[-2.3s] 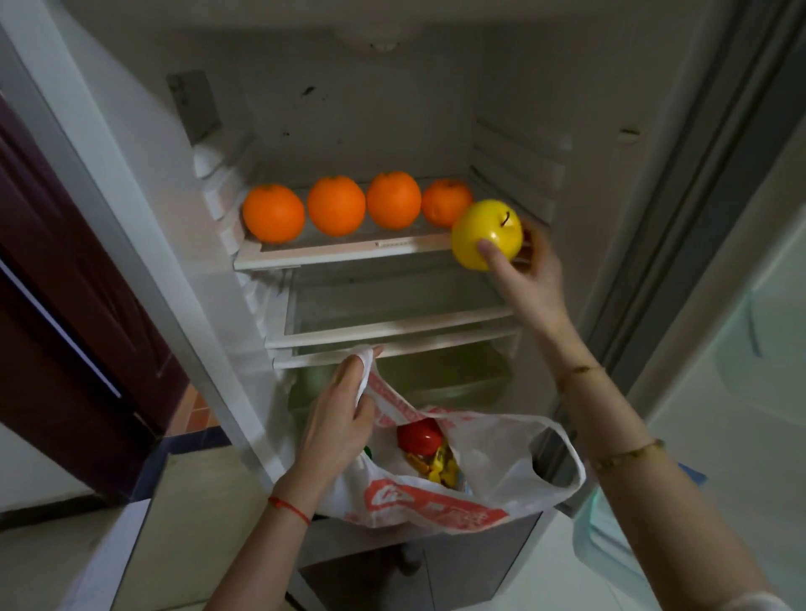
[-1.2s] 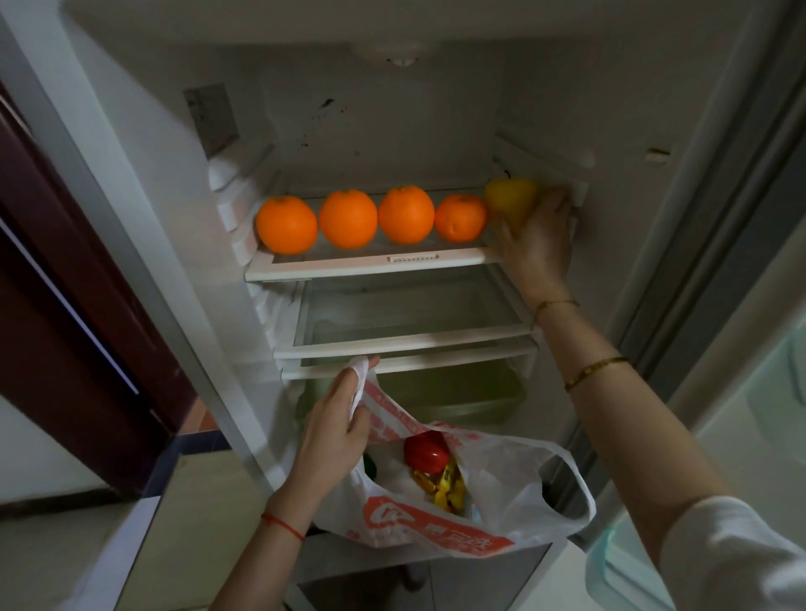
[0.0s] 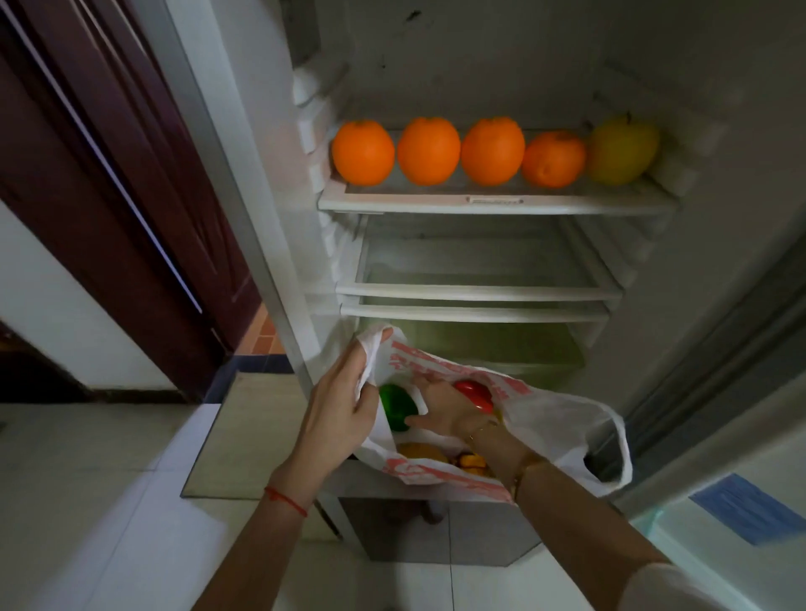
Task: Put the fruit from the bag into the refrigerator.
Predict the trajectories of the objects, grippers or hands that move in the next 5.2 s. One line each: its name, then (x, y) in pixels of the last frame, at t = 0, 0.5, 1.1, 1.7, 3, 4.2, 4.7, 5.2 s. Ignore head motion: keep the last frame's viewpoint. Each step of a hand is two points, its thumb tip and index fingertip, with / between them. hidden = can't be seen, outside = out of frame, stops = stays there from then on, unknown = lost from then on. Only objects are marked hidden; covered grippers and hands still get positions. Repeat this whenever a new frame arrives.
green bell pepper: (395, 407) (391, 394) (404, 392) (423, 254) (382, 239) stops
red bell pepper: (474, 396) (474, 396) (474, 396) (474, 396) (460, 400) (452, 406) (458, 331) (446, 240)
white plastic bag with red print: (479, 428) (474, 417) (484, 423) (460, 419) (472, 435) (486, 431) (467, 434) (460, 426)
left hand: (368, 382)/(388, 325) (369, 376)/(379, 323) (376, 372)/(390, 316) (374, 351)/(391, 304) (385, 369)/(395, 342) (400, 390)/(411, 329) (397, 366)/(409, 336) (394, 353)/(411, 304)
right hand: (406, 416)/(404, 374) (384, 414)/(392, 383) (405, 403)/(406, 368) (420, 274)/(444, 237) (440, 420)/(443, 411) (440, 430)/(460, 374) (447, 349)/(469, 307) (428, 250)/(462, 215)

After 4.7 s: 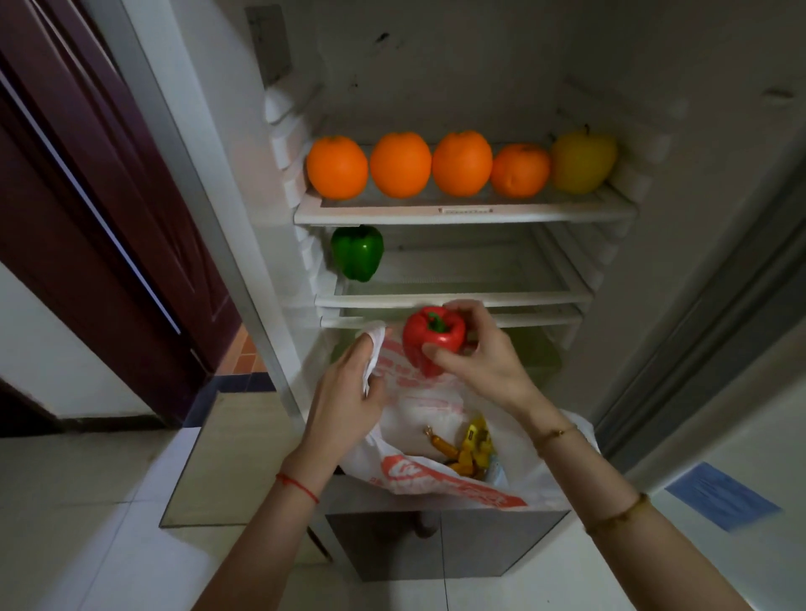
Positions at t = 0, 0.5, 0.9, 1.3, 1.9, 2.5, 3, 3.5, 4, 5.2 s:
red bell pepper: (433, 338) (419, 251) (411, 251) stops
small yellow potato: (408, 459) (408, 459) (408, 459) (408, 459) (403, 475) (407, 430) (488, 262) (457, 252) (460, 261) (460, 261)
white plastic bag with red print: (447, 438) (439, 431) (435, 429) (454, 439) (469, 446) (477, 437) (459, 430) (456, 430) (458, 437) (473, 440)
left hand: (376, 375)/(386, 345) (372, 363)/(386, 314) (375, 365)/(384, 317) (371, 386)/(384, 351) (364, 418)/(379, 363) (378, 403)/(383, 339) (399, 370)/(405, 331) (398, 364)/(403, 316) (397, 380)/(403, 330) (402, 406)/(412, 369)
right hand: (424, 356)/(443, 314) (401, 261)/(433, 226) (395, 262)/(431, 228) (424, 329)/(425, 344) (397, 476)/(404, 453) (398, 451)/(407, 410) (476, 267)/(497, 254) (437, 264)/(473, 241) (475, 288)/(480, 295) (447, 431)/(447, 414)

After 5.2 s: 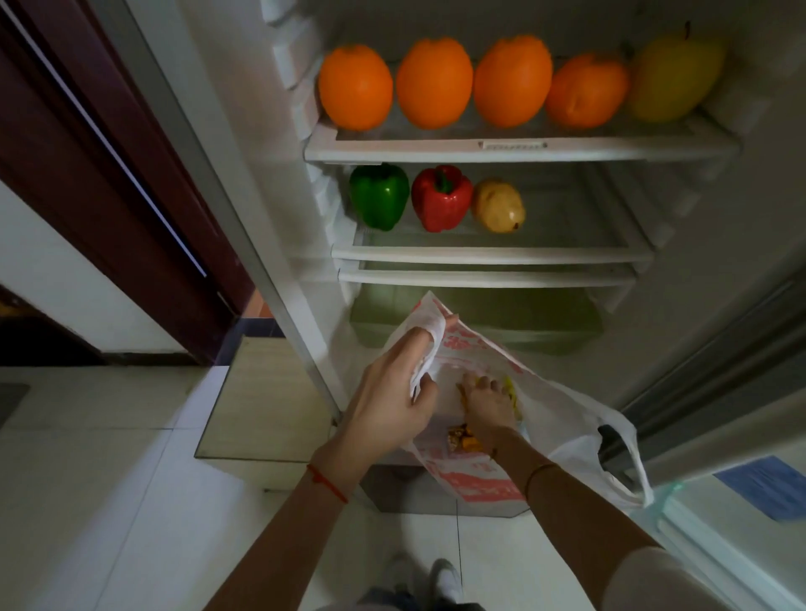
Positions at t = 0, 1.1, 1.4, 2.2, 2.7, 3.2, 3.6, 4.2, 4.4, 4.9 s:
white plastic bag with red print: (504, 418) (503, 441) (525, 457) (533, 460) (508, 440) (488, 426) (491, 419) (494, 436) (493, 433) (518, 453)
gold and yellow wrapped candies: hidden (697, 493) (754, 555) (676, 527) stops
gold wrapped candies: (463, 438) (463, 438) (463, 438) (463, 438) (463, 438) (467, 441) (467, 446) (486, 400) (530, 378) (609, 393)
left hand: (425, 375)/(438, 335) (512, 397)/(547, 355) (528, 400)/(560, 361) (499, 409)/(507, 389) (458, 393)/(472, 362) (440, 383)/(450, 365) (446, 374)/(460, 350) (474, 378)/(498, 337) (489, 365)/(485, 347) (495, 386)/(509, 346)
right hand: (470, 393)/(472, 375) (696, 490)/(723, 476) (740, 529)/(775, 532) (685, 499)/(698, 518) (492, 441)/(490, 426) (478, 476)/(486, 452) (487, 479)/(486, 444) (472, 409)/(485, 394) (516, 386)/(541, 375) (602, 397)/(623, 401)

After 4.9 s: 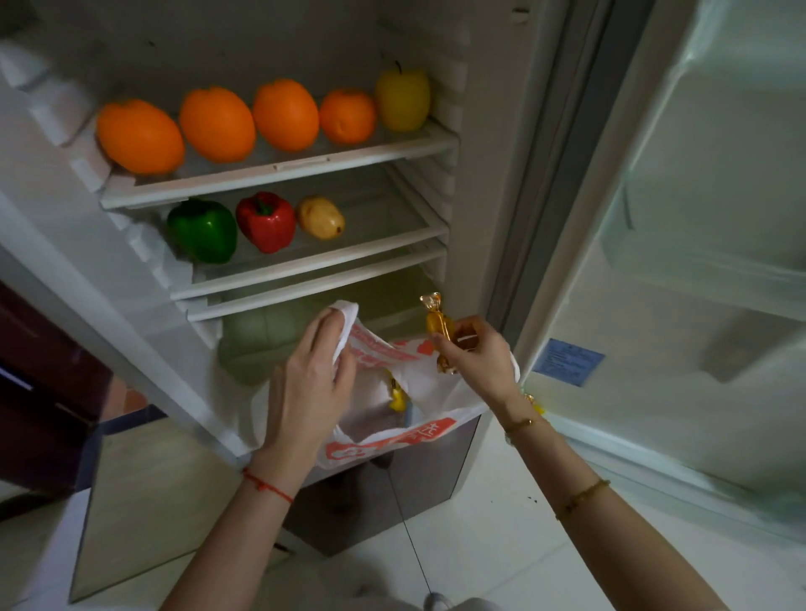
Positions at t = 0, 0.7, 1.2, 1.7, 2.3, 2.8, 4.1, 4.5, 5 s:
white plastic bag with red print: (378, 397) (399, 414) (399, 410) (393, 409) (375, 401) (350, 387) (382, 378) (386, 380) (406, 397)
gold wrapped candies: (438, 330) (560, 409) (539, 405) (539, 414) stops
yellow and blue wrapped candies: (399, 399) (399, 399) (399, 399) (399, 399) (399, 399) (396, 399) (388, 415) (372, 354) (500, 358)
left hand: (345, 351)/(345, 315) (389, 368)/(387, 332) (379, 368)/(378, 336) (371, 362)/(373, 328) (339, 359)/(340, 324) (312, 353)/(314, 317) (338, 338)/(336, 301) (332, 335)/(326, 297) (385, 338)/(382, 299)
right hand: (435, 335)/(452, 334) (554, 411)/(566, 423) (529, 410)/(543, 429) (551, 403)/(560, 426) (406, 394)/(408, 398) (384, 379)/(389, 380) (388, 418)/(394, 406) (380, 369)/(372, 351) (491, 376)/(491, 368)

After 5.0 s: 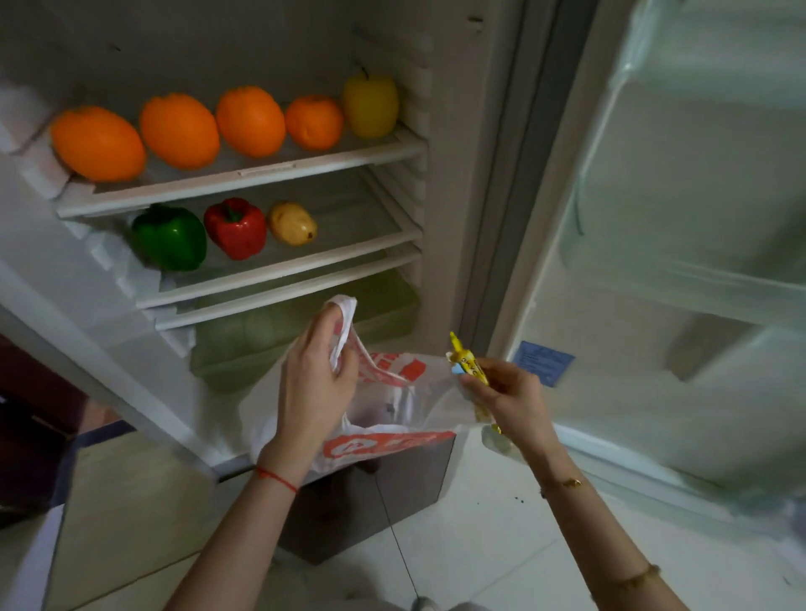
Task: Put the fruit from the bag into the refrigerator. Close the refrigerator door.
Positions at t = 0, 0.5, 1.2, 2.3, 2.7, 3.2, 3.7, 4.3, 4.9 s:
white plastic bag with red print: (371, 403) (388, 407) (382, 412) (252, 517) (149, 601) (82, 531) (112, 492) (121, 493) (111, 517)
yellow and blue wrapped candies: (467, 362) (544, 404) (530, 434) (546, 438) stops
left hand: (350, 344)/(347, 305) (397, 354)/(395, 316) (380, 364)/(376, 326) (29, 578)/(28, 527) outside outside outside outside outside
right hand: (460, 379)/(461, 371) (536, 411)/(543, 426) (538, 407)/(537, 420) (262, 429)/(277, 453) (93, 496)/(99, 521) (13, 450)/(30, 467) (88, 433)/(88, 427) (68, 435)/(80, 412) (44, 513)/(64, 466)

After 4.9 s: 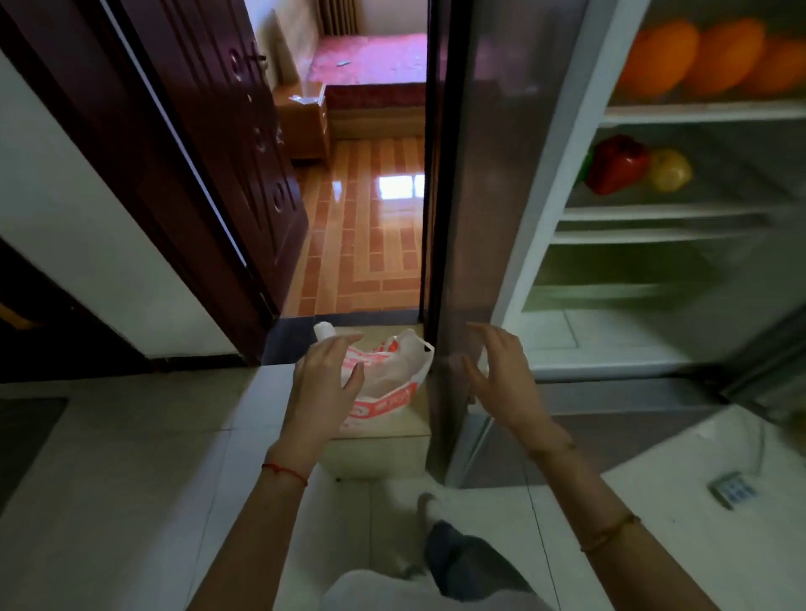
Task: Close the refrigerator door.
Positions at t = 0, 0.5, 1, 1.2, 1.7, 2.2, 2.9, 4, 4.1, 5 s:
left hand: (359, 365)/(359, 339) (495, 453)/(505, 420) outside outside outside outside outside unknown
right hand: (462, 358)/(470, 330) (625, 491)/(644, 447) outside outside outside outside outside unknown

